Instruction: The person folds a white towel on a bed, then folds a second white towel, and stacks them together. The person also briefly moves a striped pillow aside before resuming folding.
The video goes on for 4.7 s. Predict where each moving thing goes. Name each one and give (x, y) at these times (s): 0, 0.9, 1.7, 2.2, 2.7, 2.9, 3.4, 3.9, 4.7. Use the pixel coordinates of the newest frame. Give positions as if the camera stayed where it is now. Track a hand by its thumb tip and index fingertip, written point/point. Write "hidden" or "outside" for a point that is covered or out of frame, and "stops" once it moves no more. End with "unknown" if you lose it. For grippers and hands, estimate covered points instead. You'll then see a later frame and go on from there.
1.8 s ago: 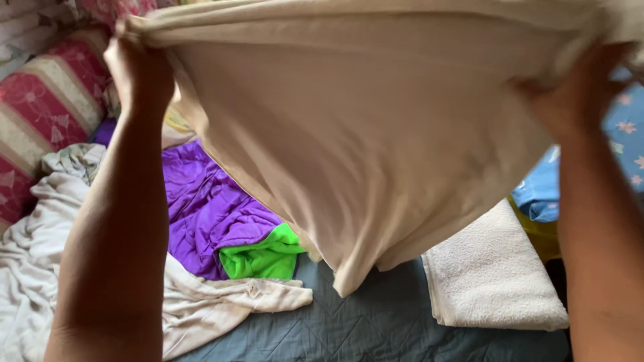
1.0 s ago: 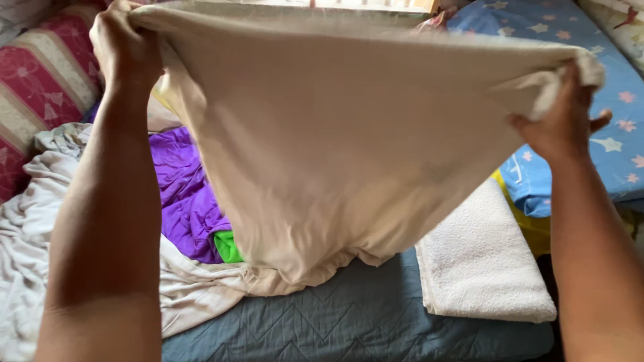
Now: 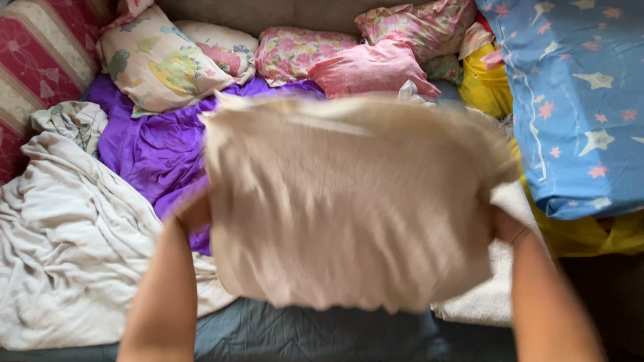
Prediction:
off-white towel: (352, 201) (350, 227) (343, 200) (357, 194) (345, 182) (336, 170) (348, 185) (349, 203) (346, 158)
left hand: (236, 195)/(243, 191) (234, 190)/(237, 192) (218, 160)/(222, 158) (219, 128)/(205, 115) (216, 110)/(192, 86) (184, 102)/(175, 91) (205, 119)/(176, 91) (226, 157)/(200, 112) (173, 79)/(155, 59)
right hand: (486, 195)/(475, 192) (469, 186)/(460, 188) (485, 150)/(483, 152) (502, 143)/(500, 149) (487, 141)/(480, 138) (530, 121)/(514, 115) (523, 116)/(509, 116) (494, 144)/(489, 136) (562, 105)/(541, 95)

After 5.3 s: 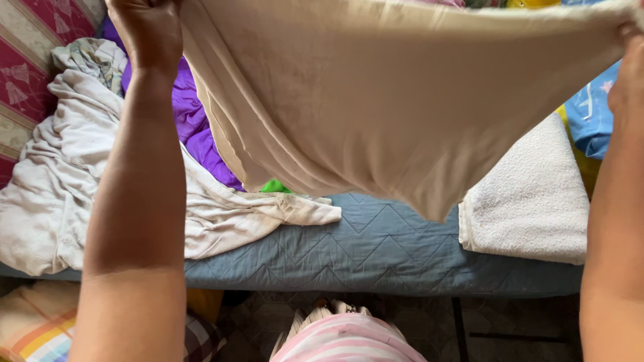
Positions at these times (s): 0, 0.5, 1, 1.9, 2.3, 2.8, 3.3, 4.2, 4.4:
off-white towel: (377, 101) (367, 109) (369, 126) (343, 196) (341, 197) (341, 188) (341, 189) (340, 198) (342, 190)
left hand: outside/(155, 10) (168, 42)/(143, 3) (186, 31)/(190, 6) (265, 187)/(256, 185) (306, 267)/(291, 266) (295, 242)/(293, 249) (292, 261)/(273, 266) (282, 258)/(274, 264) (306, 241)/(300, 248)
right hand: (603, 41)/(612, 17) (609, 81)/(615, 61) (573, 36)/(581, 30) (423, 174)/(425, 173) (424, 244)/(431, 249) (452, 196)/(446, 198) (447, 211)/(460, 211) (449, 204)/(449, 209) (449, 200)/(447, 205)

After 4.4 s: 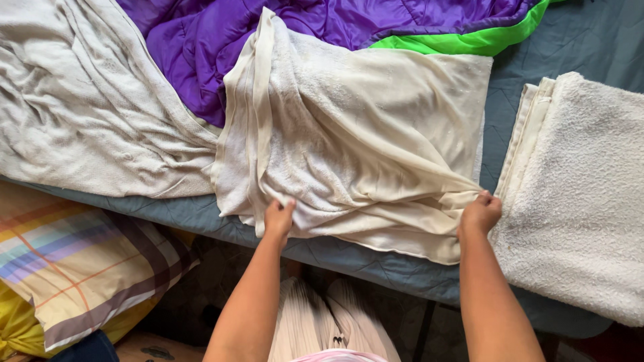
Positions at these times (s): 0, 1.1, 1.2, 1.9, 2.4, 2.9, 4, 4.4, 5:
off-white towel: (352, 144) (351, 146) (350, 145) (349, 144) (356, 143) (349, 146) (354, 95) (367, 27) (381, 26)
left hand: (292, 199)/(285, 202) (247, 209)/(243, 209) (241, 205)/(240, 209) (221, 125)/(225, 124) (282, 226)/(278, 225) (204, 114)/(204, 120) outside outside outside
right hand: (486, 191)/(480, 195) (473, 209)/(492, 214) (456, 226)/(473, 219) (506, 191)/(516, 192) (493, 221)/(499, 215) (543, 198)/(542, 191) outside outside outside

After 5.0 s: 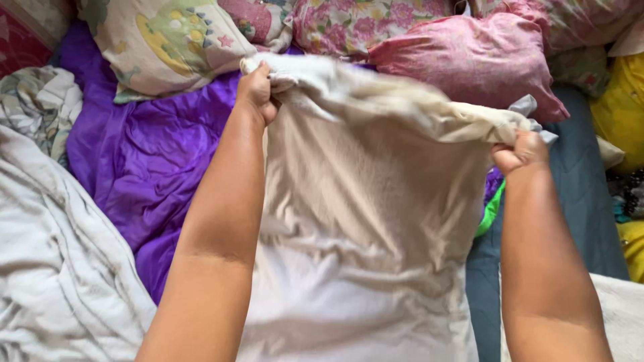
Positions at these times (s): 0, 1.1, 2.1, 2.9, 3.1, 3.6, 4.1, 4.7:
off-white towel: (367, 221) (362, 297) (346, 326) (347, 330) (352, 341) (348, 327) (343, 330) (343, 325)
left hand: (265, 62)/(277, 61) (201, 225)/(197, 196) outside outside outside outside outside outside
right hand: (515, 119)/(513, 108) (586, 278)/(589, 269) outside outside outside outside outside (464, 284)/(467, 279)

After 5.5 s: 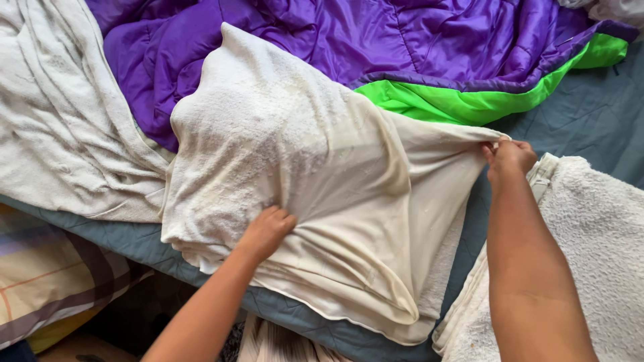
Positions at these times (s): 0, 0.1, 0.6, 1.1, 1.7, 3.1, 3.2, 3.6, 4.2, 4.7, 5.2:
left hand: (283, 226)/(288, 224) (279, 229)/(285, 226) (351, 278)/(356, 275) (345, 272)/(352, 267) (340, 309)/(346, 309) (214, 230)/(193, 207) (204, 232)/(195, 215) (162, 238)/(156, 229) (164, 219)/(172, 208) (196, 182)/(177, 161) (183, 124)/(177, 125)
right hand: (501, 139)/(505, 140) (494, 136)/(498, 136) (434, 219)/(449, 229) (401, 291)/(408, 289) (431, 266)/(439, 266) (287, 284)/(297, 254) (310, 291)/(312, 265) (385, 307)/(384, 298) (394, 299)/(397, 289) (437, 262)/(450, 268) (347, 167)/(363, 168)

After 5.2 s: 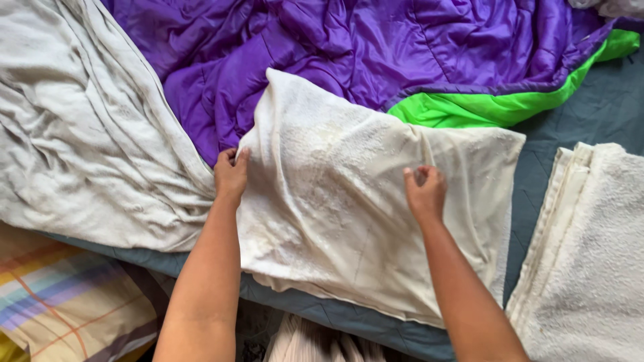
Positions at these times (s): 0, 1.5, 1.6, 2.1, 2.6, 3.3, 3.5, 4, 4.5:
off-white towel: (372, 206) (356, 200) (355, 196) (301, 185) (304, 173) (281, 170) (282, 169) (288, 162) (294, 164)
left hand: (246, 151)/(237, 153) (343, 212)/(328, 175) (345, 212)/(329, 176) (201, 191)/(259, 175) (236, 206)/(225, 194) (203, 219)/(197, 203) (206, 218)/(196, 204) (325, 259)/(327, 256) (349, 278)/(357, 272)
right hand: (405, 174)/(419, 173) (456, 236)/(482, 230) (461, 238)/(471, 227) (258, 197)/(285, 139) (356, 108)/(360, 96) (321, 72)/(333, 52) (360, 91)/(372, 76) (378, 113)/(387, 109) (383, 96)/(388, 88)

